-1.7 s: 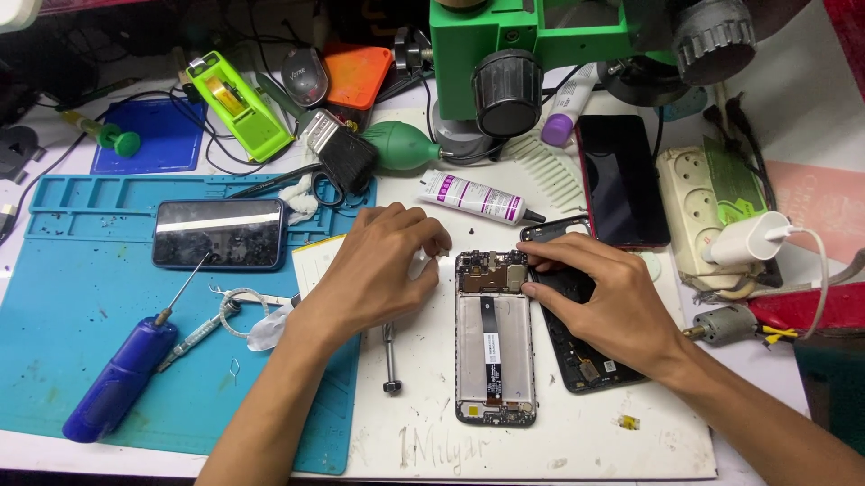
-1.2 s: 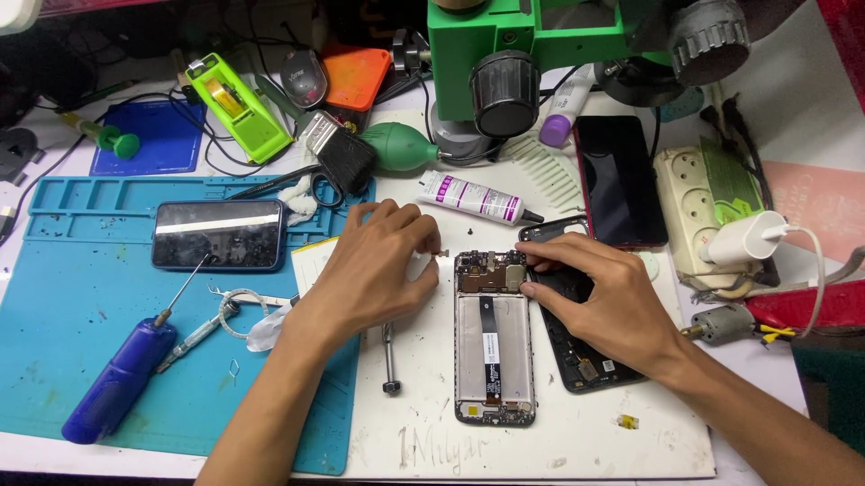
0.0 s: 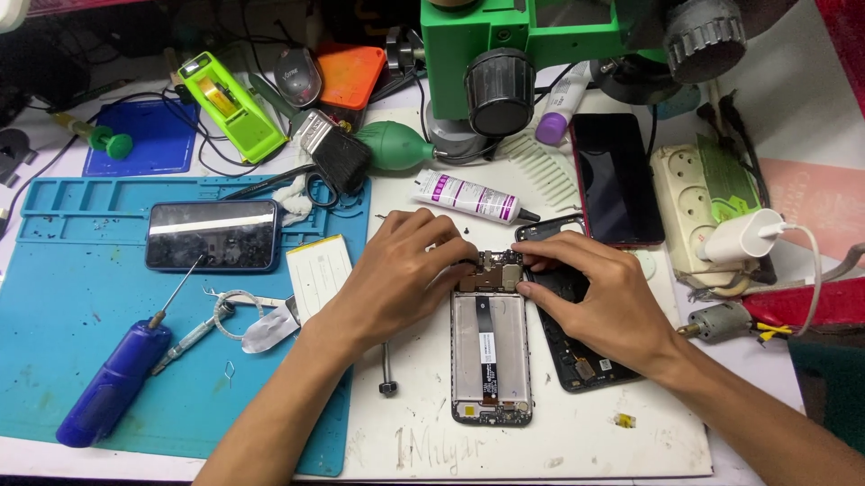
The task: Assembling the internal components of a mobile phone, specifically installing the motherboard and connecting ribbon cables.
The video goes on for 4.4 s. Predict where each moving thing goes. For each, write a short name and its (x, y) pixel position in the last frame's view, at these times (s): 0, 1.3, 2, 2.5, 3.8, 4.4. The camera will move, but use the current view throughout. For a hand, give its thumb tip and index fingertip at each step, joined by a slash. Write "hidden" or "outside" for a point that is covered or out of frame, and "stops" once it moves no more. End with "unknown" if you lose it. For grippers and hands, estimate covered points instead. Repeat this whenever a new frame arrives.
left hand: (464, 269)/(467, 262) (470, 281)/(490, 263) stops

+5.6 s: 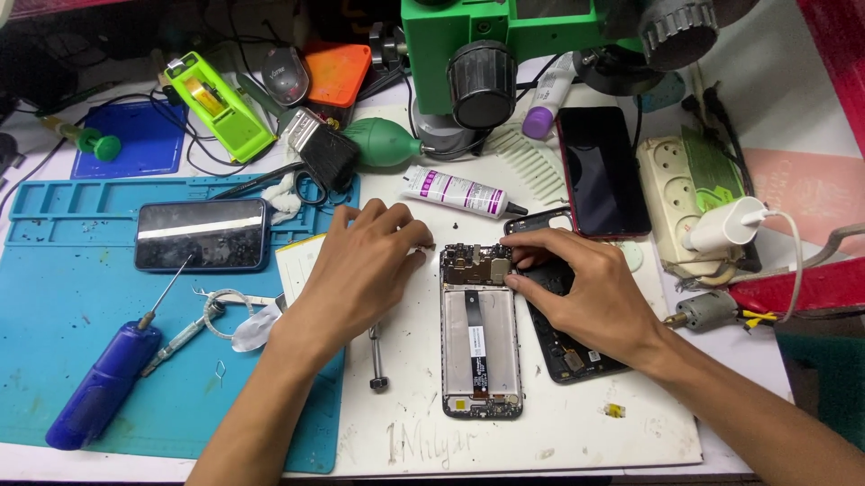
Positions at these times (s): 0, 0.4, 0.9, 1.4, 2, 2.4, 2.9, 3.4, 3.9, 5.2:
small copper ribbon cable piece: (430, 247) (428, 247) (430, 253) (435, 250) (465, 254) (468, 253) (450, 242) hidden hidden hidden
left hand: (417, 253)/(426, 250) (411, 245)/(423, 243) (411, 252)/(428, 246) (419, 247)/(428, 245) (457, 262)/(461, 253) (457, 255)/(463, 243) (441, 237)/(453, 226) (444, 249)/(460, 231) (450, 249)/(466, 236) (456, 253)/(467, 241)

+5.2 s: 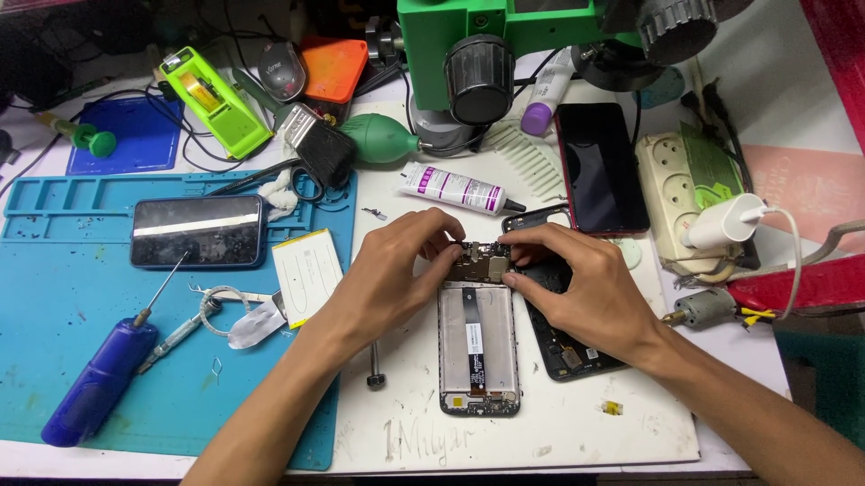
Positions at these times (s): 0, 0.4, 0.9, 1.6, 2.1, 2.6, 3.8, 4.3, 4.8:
left hand: (453, 250)/(463, 238) (455, 251)/(463, 238) (451, 251)/(462, 233) (395, 248)/(405, 240) (392, 231)/(402, 223) (449, 250)/(460, 244) (450, 243)/(461, 242) (450, 243)/(459, 241) (454, 248)/(464, 244)

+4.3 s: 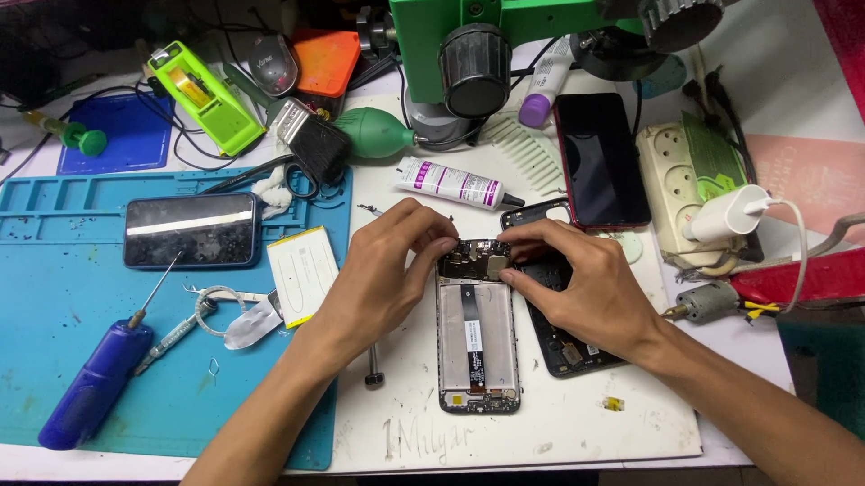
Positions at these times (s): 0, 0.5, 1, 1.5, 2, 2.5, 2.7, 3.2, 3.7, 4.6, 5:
left hand: (447, 239)/(457, 237) (451, 245)/(461, 240) (455, 252)/(465, 242) (459, 252)/(469, 245) (465, 249)/(470, 239) (465, 250)/(470, 242) (461, 250)/(467, 241) (380, 288)/(378, 284) (378, 254)/(395, 255) (428, 273)/(434, 263) (448, 253)/(449, 247)
right hand: (510, 272)/(496, 236) (508, 273)/(494, 233) (506, 274)/(495, 233) (507, 273)/(495, 236) (507, 273)/(495, 238) (507, 271)/(495, 239) (506, 271)/(494, 238) (507, 273)/(495, 239) (506, 275)/(495, 240) (508, 272)/(497, 240) (513, 265)/(513, 228)

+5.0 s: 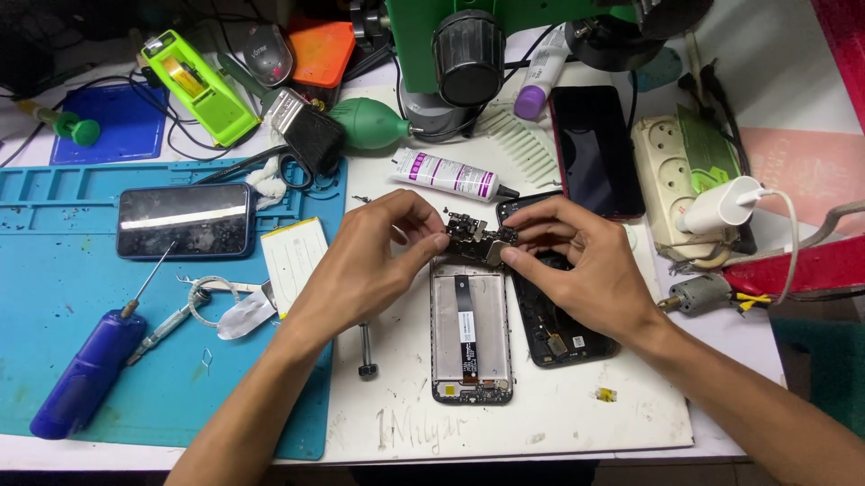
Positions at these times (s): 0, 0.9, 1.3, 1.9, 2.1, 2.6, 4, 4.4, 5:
phone motherboard: (480, 240) (485, 243) (489, 247) (491, 246) (493, 245) (493, 247) (493, 247) (497, 243) (500, 235)
left hand: (442, 243)/(443, 237) (449, 247)/(456, 233) (456, 247)/(463, 228) (453, 239)/(472, 229) (454, 240)/(470, 231) (453, 233)/(465, 231) (462, 238)/(468, 225) (461, 239)/(467, 224) (438, 218)/(464, 207)

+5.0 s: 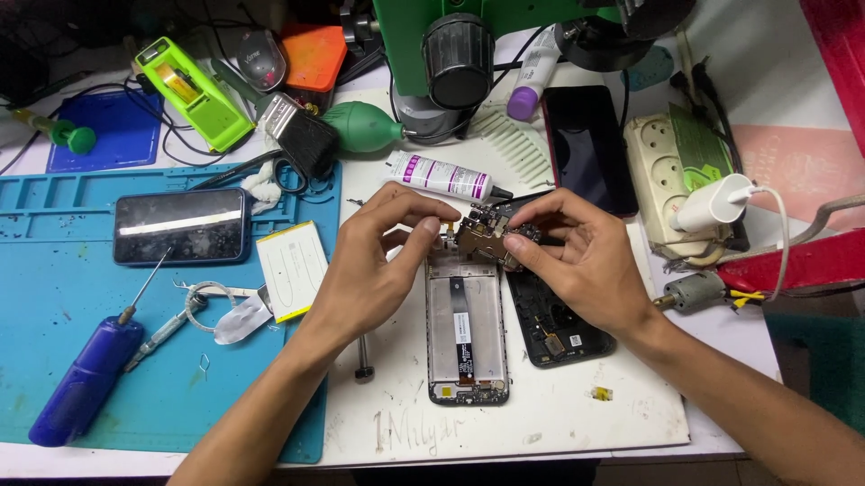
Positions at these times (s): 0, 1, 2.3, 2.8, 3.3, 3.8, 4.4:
phone motherboard: (492, 236) (490, 237) (481, 248) (483, 247) (489, 245) (485, 260) (497, 244)
small copper ribbon cable piece: (447, 229) (448, 227) (456, 229) (458, 231) (470, 236) (469, 249) (480, 246)
left hand: (429, 220)/(456, 208) (434, 221)/(444, 214) (453, 233)/(460, 222) (441, 226)/(453, 223) (454, 235)/(471, 213) (445, 236)/(462, 234) (455, 244)/(476, 249)
right hand: (507, 241)/(510, 219) (505, 251)/(517, 231) (501, 264)/(511, 244) (504, 261)/(514, 242) (505, 261)/(517, 242) (500, 261)/(507, 242) (513, 249)/(514, 217)

